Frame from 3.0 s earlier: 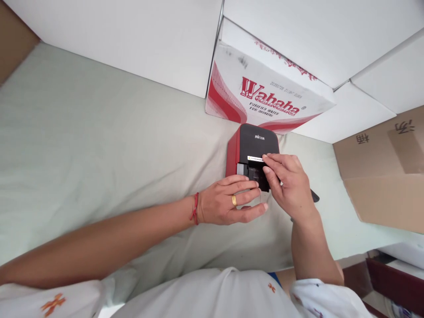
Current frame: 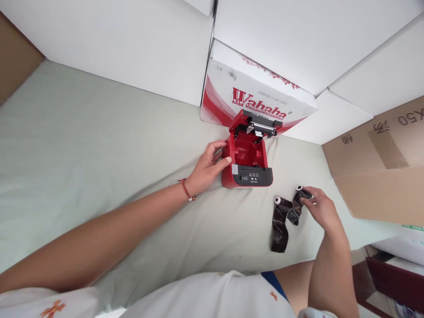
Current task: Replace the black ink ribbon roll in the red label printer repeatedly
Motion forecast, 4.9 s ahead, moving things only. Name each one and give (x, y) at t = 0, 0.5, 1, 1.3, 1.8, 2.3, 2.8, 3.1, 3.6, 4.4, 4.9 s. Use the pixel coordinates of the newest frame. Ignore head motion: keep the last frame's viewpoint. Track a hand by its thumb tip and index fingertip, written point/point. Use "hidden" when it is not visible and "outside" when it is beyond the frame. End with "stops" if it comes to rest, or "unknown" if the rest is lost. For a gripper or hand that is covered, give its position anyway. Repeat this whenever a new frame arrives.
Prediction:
black ribbon roll with white core: (301, 199) (307, 191) (261, 171) (248, 158) (244, 161) (246, 160) (246, 160) (252, 172) (252, 173) (249, 175) (245, 161)
left hand: (232, 157)/(228, 146) (232, 157)/(228, 146) (232, 157)/(229, 146) (232, 158)/(229, 147) (230, 160)/(228, 147) (243, 196)/(256, 188) (245, 193)/(253, 191) (246, 192)/(252, 195) (235, 183)/(245, 162) (234, 168)/(227, 133) (234, 169)/(228, 132)
right hand: (303, 196)/(302, 190) (311, 189)/(310, 182) (261, 167)/(254, 158) (249, 155)/(242, 145) (252, 164)/(245, 155) (262, 196)/(254, 185) (290, 124)/(284, 112) (282, 155)/(268, 150) (268, 170)/(259, 164) (265, 188)/(251, 176) (258, 186)/(256, 172)

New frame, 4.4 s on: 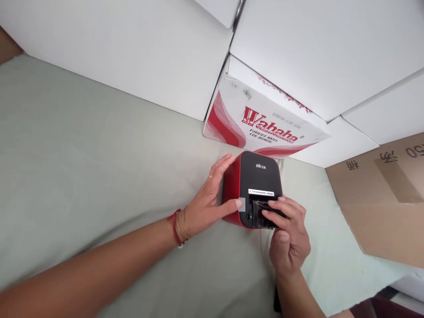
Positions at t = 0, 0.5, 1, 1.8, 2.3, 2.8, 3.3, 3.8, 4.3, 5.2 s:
red label printer with black lid: (254, 189) (255, 182) (256, 182) (258, 181) (254, 180) (257, 183) (257, 183) (256, 183) stops
black ribbon roll with white core: (278, 299) (278, 299) (278, 299) (278, 299) (278, 299) (278, 299) (297, 266) (294, 263) (299, 258) (256, 200)
black ribbon roll with white core: (262, 214) (255, 192) (253, 185) (255, 192) (256, 188) (280, 224) (319, 283) stops
right hand: (281, 233)/(262, 213) (269, 225)/(269, 209) (280, 196)/(271, 193) (274, 186)/(265, 184) (255, 182)/(251, 175) unknown

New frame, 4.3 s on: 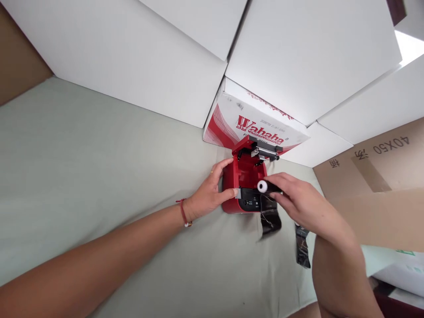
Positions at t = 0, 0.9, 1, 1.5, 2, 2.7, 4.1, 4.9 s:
black ribbon roll with white core: (269, 196) (248, 182) (243, 179) (251, 176) (253, 179) (262, 188) (262, 188) hidden
left hand: (237, 189)/(235, 160) (237, 191)/(235, 160) (237, 191)/(235, 160) (241, 212)/(250, 198) (241, 211)/(253, 210) (232, 196)/(239, 181) (236, 189)/(232, 163) (235, 189)/(231, 165)
right hand: (274, 190)/(260, 183) (249, 173)/(242, 164) (255, 180)/(247, 172) (260, 222)/(254, 199) (273, 152)/(267, 139) (262, 187)/(256, 189) (263, 182)/(252, 179) unknown

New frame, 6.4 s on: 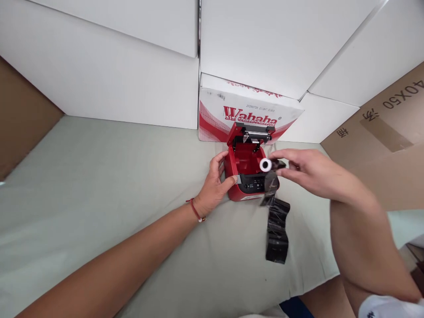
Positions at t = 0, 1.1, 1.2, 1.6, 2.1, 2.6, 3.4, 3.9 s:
black ribbon roll with white core: (272, 170) (249, 168) (249, 168) (260, 181) (259, 180) (261, 182) (255, 163) (308, 162)
left hand: (237, 176)/(228, 153) (248, 200)/(265, 196) (249, 202)/(267, 198) (250, 202)/(263, 201) (248, 202)/(262, 198) (234, 180)/(230, 160) (238, 176)/(228, 151) (237, 174)/(227, 155)
right hand: (277, 169)/(265, 162) (272, 129)/(266, 115) (264, 132)/(257, 118) (273, 163)/(256, 167) (272, 168)/(259, 177) (267, 186)/(256, 182) (282, 148)/(268, 149) (362, 146)/(352, 138)

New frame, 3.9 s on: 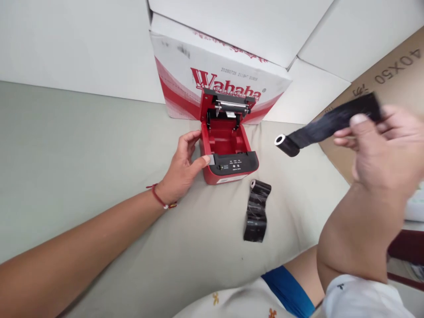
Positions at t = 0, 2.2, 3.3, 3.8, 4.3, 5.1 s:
red label printer with black lid: (228, 142) (230, 144) (226, 148) (226, 150) (222, 151) (220, 150)
black ribbon roll with white core: (257, 205) (226, 143) (231, 160) (231, 160) (231, 160) (228, 156)
black ribbon roll with white core: (293, 142) (275, 194) stops
left hand: (212, 156)/(202, 134) (172, 269)/(183, 262) (226, 186)/(243, 174) (204, 155)/(217, 141) (211, 161)/(199, 122) (212, 161)/(199, 121)
right hand: (352, 120)/(341, 111) (229, 137)/(221, 129) (253, 144)/(248, 156) unknown

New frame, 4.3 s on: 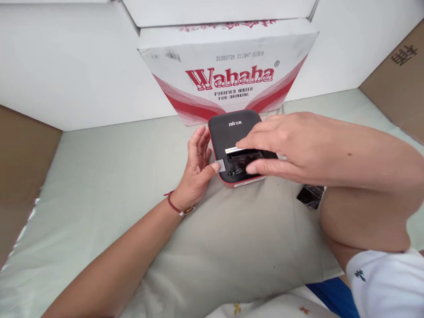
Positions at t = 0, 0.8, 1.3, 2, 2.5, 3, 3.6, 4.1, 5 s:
red label printer with black lid: (238, 148) (236, 148) (237, 141) (235, 139) (236, 140) (240, 139) (240, 138) (241, 138) (244, 142)
black ribbon roll with white core: (241, 163) (240, 157) (240, 134) (320, 113) (306, 142) stops
black ribbon roll with white core: (310, 195) (310, 195) (310, 195) (310, 195) (313, 167) (312, 161) (238, 140) (236, 150) (238, 148)
left hand: (221, 166)/(204, 126) (223, 166)/(204, 124) (220, 166)/(207, 130) (217, 164)/(209, 131) (219, 164)/(211, 131) (219, 164)/(210, 132) (222, 165)/(211, 132) (220, 163)/(210, 133) (242, 193)/(258, 187)

